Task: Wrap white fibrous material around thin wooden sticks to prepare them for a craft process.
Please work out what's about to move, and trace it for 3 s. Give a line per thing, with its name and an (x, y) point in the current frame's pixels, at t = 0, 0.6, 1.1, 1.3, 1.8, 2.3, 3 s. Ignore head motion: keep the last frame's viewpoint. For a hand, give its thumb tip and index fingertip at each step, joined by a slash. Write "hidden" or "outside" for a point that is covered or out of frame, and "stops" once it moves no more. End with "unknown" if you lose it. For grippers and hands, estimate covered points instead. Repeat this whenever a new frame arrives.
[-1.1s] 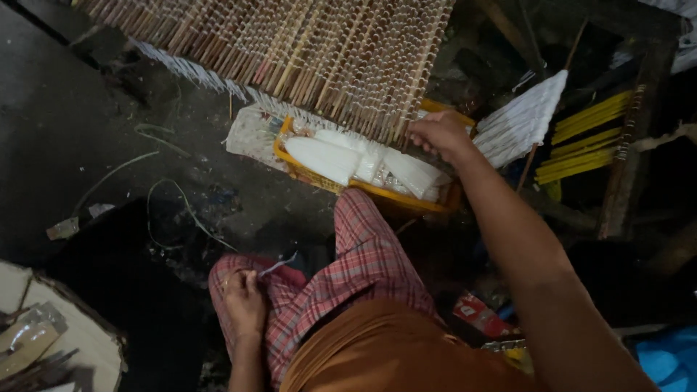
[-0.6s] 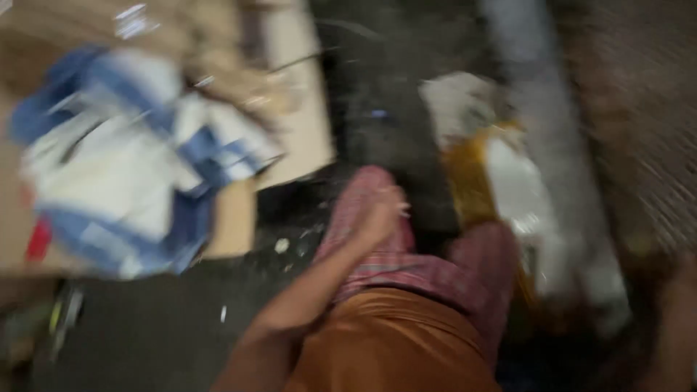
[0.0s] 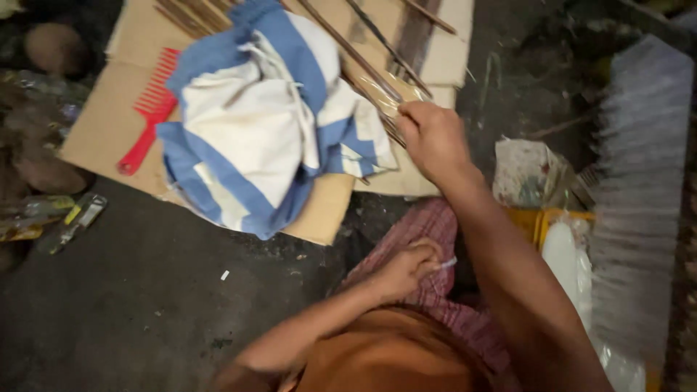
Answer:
white fibrous strip: (445, 264) (453, 278) (442, 264) (451, 258) (405, 197) (419, 200) (607, 377)
thin wooden stick: hidden (334, 58) (443, 165) (440, 156) (487, 311) (489, 305) outside
left hand: (444, 266)/(439, 268) (446, 267)/(444, 270) (412, 239)/(414, 241) (409, 224)/(410, 230) (397, 194)/(395, 204) (415, 189)/(415, 198) (563, 388)/(578, 380)
right hand: (398, 120)/(397, 114) (398, 129)/(405, 127) (537, 225)/(527, 211) (500, 251)/(492, 250) outside outside outside

